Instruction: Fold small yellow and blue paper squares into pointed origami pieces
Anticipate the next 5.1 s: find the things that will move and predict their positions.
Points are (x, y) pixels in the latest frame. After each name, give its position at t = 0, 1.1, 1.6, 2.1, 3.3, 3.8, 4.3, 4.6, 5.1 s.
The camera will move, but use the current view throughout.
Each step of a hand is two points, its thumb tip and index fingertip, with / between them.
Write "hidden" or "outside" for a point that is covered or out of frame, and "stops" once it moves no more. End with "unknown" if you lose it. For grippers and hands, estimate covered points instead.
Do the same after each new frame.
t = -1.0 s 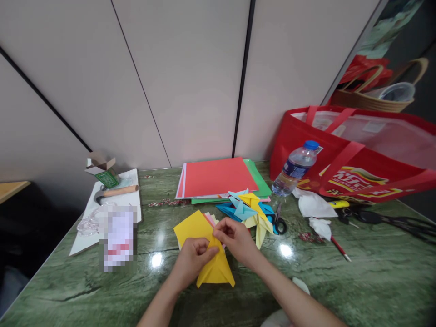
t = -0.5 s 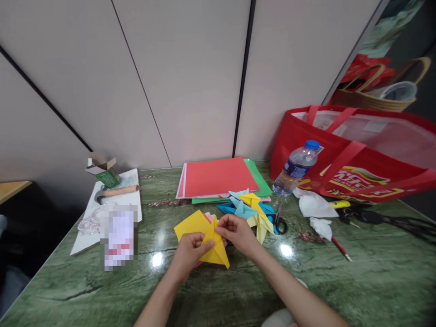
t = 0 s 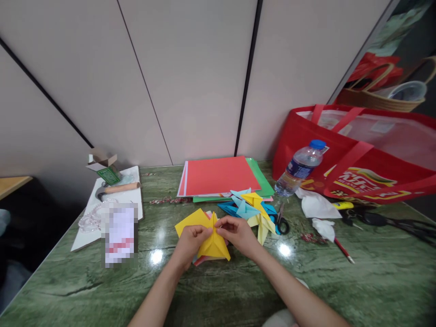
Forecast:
yellow folded origami piece: (214, 244) (219, 246) (218, 246) (218, 246) (222, 252) (226, 254) (223, 255) (229, 258) (216, 245)
left hand: (215, 230)/(212, 240) (220, 235)/(214, 244) (221, 236)/(212, 246) (220, 235)/(211, 245) (225, 243)/(213, 252) (228, 248)/(215, 257) (225, 242)/(214, 253) (232, 251)/(217, 261) (215, 234)/(210, 242)
right hand: (216, 231)/(216, 228) (217, 230)/(212, 225) (217, 230)/(212, 225) (217, 229)/(212, 226) (214, 233)/(215, 232) (220, 220)/(222, 236) (211, 241)/(218, 238) (217, 220)/(222, 240) (216, 232)/(216, 232)

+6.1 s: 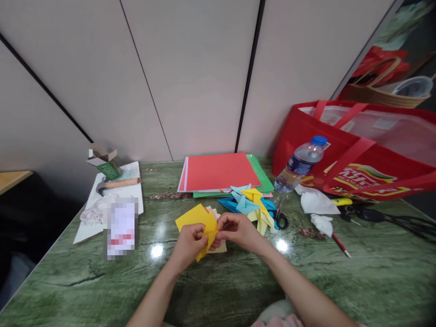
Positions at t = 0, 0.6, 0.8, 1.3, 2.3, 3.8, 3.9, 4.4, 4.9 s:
yellow folded origami piece: (209, 236) (211, 234) (211, 233) (213, 228) (212, 222) (212, 223) (210, 224) (216, 229) (212, 227)
left hand: (216, 237)/(208, 242) (214, 240)/(215, 245) (215, 234)/(218, 241) (221, 239)/(220, 237) (216, 231)/(213, 221) (221, 235)/(222, 230) (220, 234)/(219, 234) (217, 244)/(226, 229) (220, 235)/(220, 235)
right hand: (216, 237)/(219, 231) (217, 239)/(222, 232) (217, 238)/(222, 231) (216, 236)/(223, 229) (219, 222)/(221, 222) (218, 223)/(214, 223) (216, 228)/(212, 226) (226, 227)/(220, 218) (217, 239)/(213, 225)

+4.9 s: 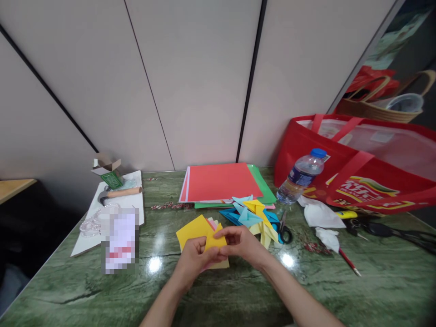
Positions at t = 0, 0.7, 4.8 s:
left hand: (223, 248)/(223, 249) (220, 241)/(223, 236) unknown
right hand: (220, 253)/(216, 238) (223, 232)/(217, 229) (220, 238)/(224, 221)

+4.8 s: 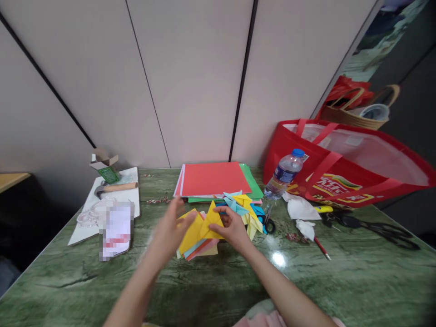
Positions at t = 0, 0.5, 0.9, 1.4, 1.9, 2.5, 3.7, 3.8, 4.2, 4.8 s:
yellow folded origami piece: (211, 224) (205, 230) (205, 230) (204, 230) (201, 229) (203, 223) (203, 225) (203, 226) (203, 232) (203, 234)
right hand: (210, 227)/(214, 213) (208, 237)/(205, 221) (210, 233)/(206, 220) (214, 220)/(210, 216) (216, 231)/(204, 224) (212, 225)/(210, 216) (211, 224)/(208, 214) (211, 224)/(209, 213) (210, 225)/(205, 216) (209, 226)/(205, 217)

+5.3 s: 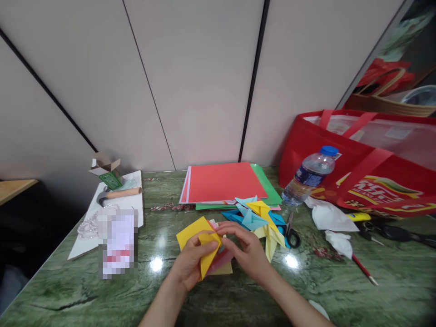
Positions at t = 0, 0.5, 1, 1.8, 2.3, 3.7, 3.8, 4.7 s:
yellow folded origami piece: (210, 250) (212, 246) (213, 250) (212, 252) (208, 244) (218, 244) (218, 244) (219, 234)
left hand: (220, 243)/(217, 234) (223, 248)/(218, 237) (222, 245)/(219, 238) (222, 240)/(225, 246) (219, 249)/(214, 242) (219, 244)/(221, 247) (219, 244)/(221, 247) (216, 247)/(222, 239)
right hand: (223, 240)/(218, 237) (222, 235)/(223, 241) (224, 238)/(224, 238) (221, 244)/(217, 241) (223, 239)/(218, 236) (223, 242)/(221, 244) (222, 242)/(221, 245) (224, 238)/(224, 223)

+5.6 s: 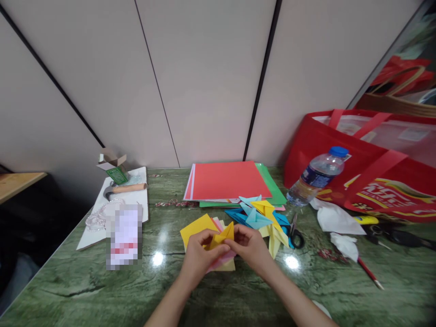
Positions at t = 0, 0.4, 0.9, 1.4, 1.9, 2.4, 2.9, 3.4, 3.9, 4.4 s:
yellow folded origami piece: (223, 236) (222, 239) (221, 244) (219, 243) (216, 237) (278, 213) (308, 225) stops
yellow paper square: (198, 227) (198, 227) (198, 227) (198, 227) (198, 227) (205, 234) (204, 233) (203, 231) (218, 231) (219, 225)
left hand: (229, 248)/(225, 241) (226, 243)/(221, 246) (219, 233)/(218, 247) (217, 231)/(214, 242) (210, 226)/(212, 234) (213, 257)/(211, 231) (211, 251)/(213, 244) (209, 246)/(209, 249) (226, 248)/(224, 245) (222, 243)/(195, 205)
right hand: (223, 241)/(226, 240) (221, 246)/(226, 241) (222, 248)/(224, 239) (223, 240)/(229, 232) (218, 259)/(211, 256) (242, 221)/(244, 206) (226, 243)/(216, 236) (227, 243)/(219, 228) (222, 248)/(218, 235) (226, 234)/(227, 230)

